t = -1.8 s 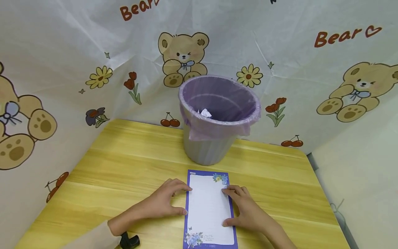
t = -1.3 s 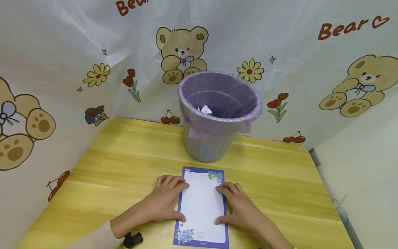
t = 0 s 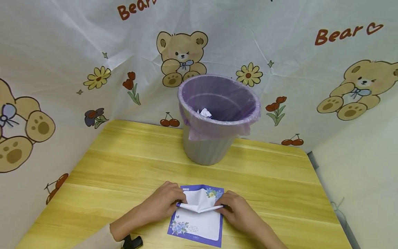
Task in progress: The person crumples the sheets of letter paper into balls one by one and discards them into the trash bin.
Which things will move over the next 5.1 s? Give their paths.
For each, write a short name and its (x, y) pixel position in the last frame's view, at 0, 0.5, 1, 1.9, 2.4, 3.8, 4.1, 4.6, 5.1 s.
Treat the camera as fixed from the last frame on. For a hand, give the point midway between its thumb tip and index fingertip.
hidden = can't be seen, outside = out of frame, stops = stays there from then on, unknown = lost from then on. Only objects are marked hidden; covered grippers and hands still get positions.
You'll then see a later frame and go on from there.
purple-bordered floral letter paper: (200, 209) (206, 203) (210, 198) (212, 196) (212, 199) (209, 203) (209, 204) (203, 202) (201, 200)
left hand: (184, 205) (190, 204) (190, 193) (195, 187) (195, 190) (206, 191) (206, 191) (202, 187) (203, 189)
right hand: (218, 210) (228, 205) (237, 198) (242, 193) (240, 197) (219, 189) (217, 192) (214, 206) (211, 202)

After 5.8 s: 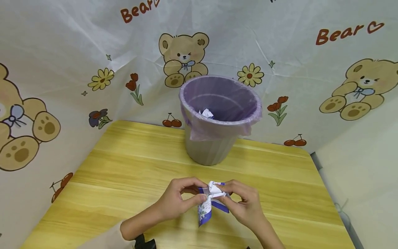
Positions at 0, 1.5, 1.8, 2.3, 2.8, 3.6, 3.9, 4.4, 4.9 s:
purple-bordered floral letter paper: (211, 198) (209, 200) (208, 198) (206, 199) (205, 196) (215, 189) (213, 190) (209, 193) (207, 194)
left hand: (210, 195) (204, 203) (203, 200) (200, 197) (198, 195) (206, 193) stops
right hand: (219, 195) (217, 197) (217, 196) (217, 199) (214, 198) (225, 190) (223, 194) (216, 198) (214, 199)

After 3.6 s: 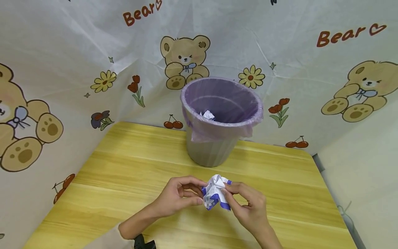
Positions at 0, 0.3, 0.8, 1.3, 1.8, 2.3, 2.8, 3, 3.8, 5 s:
purple-bordered floral letter paper: (216, 191) (214, 192) (210, 195) (208, 196) (208, 192) (210, 193) (211, 194) (212, 193) (207, 193) (209, 189)
right hand: (226, 191) (224, 195) (217, 200) (215, 201) (216, 201) (217, 199) (219, 200) (219, 200) (216, 203) (216, 190)

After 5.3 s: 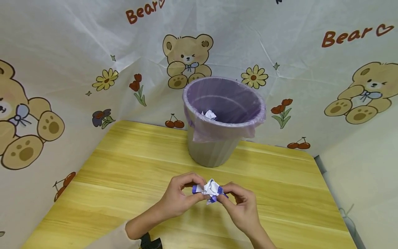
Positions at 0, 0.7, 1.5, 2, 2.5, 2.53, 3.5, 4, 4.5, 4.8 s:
purple-bordered floral letter paper: (211, 190) (211, 193) (209, 192) (211, 190) (207, 183) (207, 184) (210, 195) (209, 193) (210, 190) (212, 190)
left hand: (208, 194) (208, 196) (209, 190) (209, 188) (202, 181) (203, 181) (209, 194) (209, 190) (212, 189) (213, 186)

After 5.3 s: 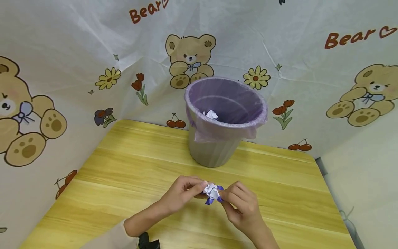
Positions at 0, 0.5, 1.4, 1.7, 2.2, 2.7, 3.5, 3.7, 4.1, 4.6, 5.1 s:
purple-bordered floral letter paper: (212, 192) (210, 198) (212, 197) (212, 199) (213, 202) (213, 198) (208, 190) (207, 195) (206, 193) (205, 191) (204, 190)
left hand: (212, 188) (214, 198) (212, 197) (213, 201) (213, 205) (214, 198) (207, 186) (208, 192) (208, 194) (208, 192) (207, 190)

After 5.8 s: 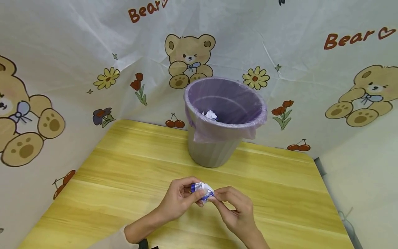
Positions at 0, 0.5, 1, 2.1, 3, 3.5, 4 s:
purple-bordered floral letter paper: (204, 191) (206, 183) (207, 184) (207, 188) (204, 188) stops
left hand: (209, 192) (207, 184) (208, 187) (208, 191) (203, 190) stops
right hand: (215, 203) (216, 195) (216, 196) (217, 196) (240, 165) (260, 139) (269, 115)

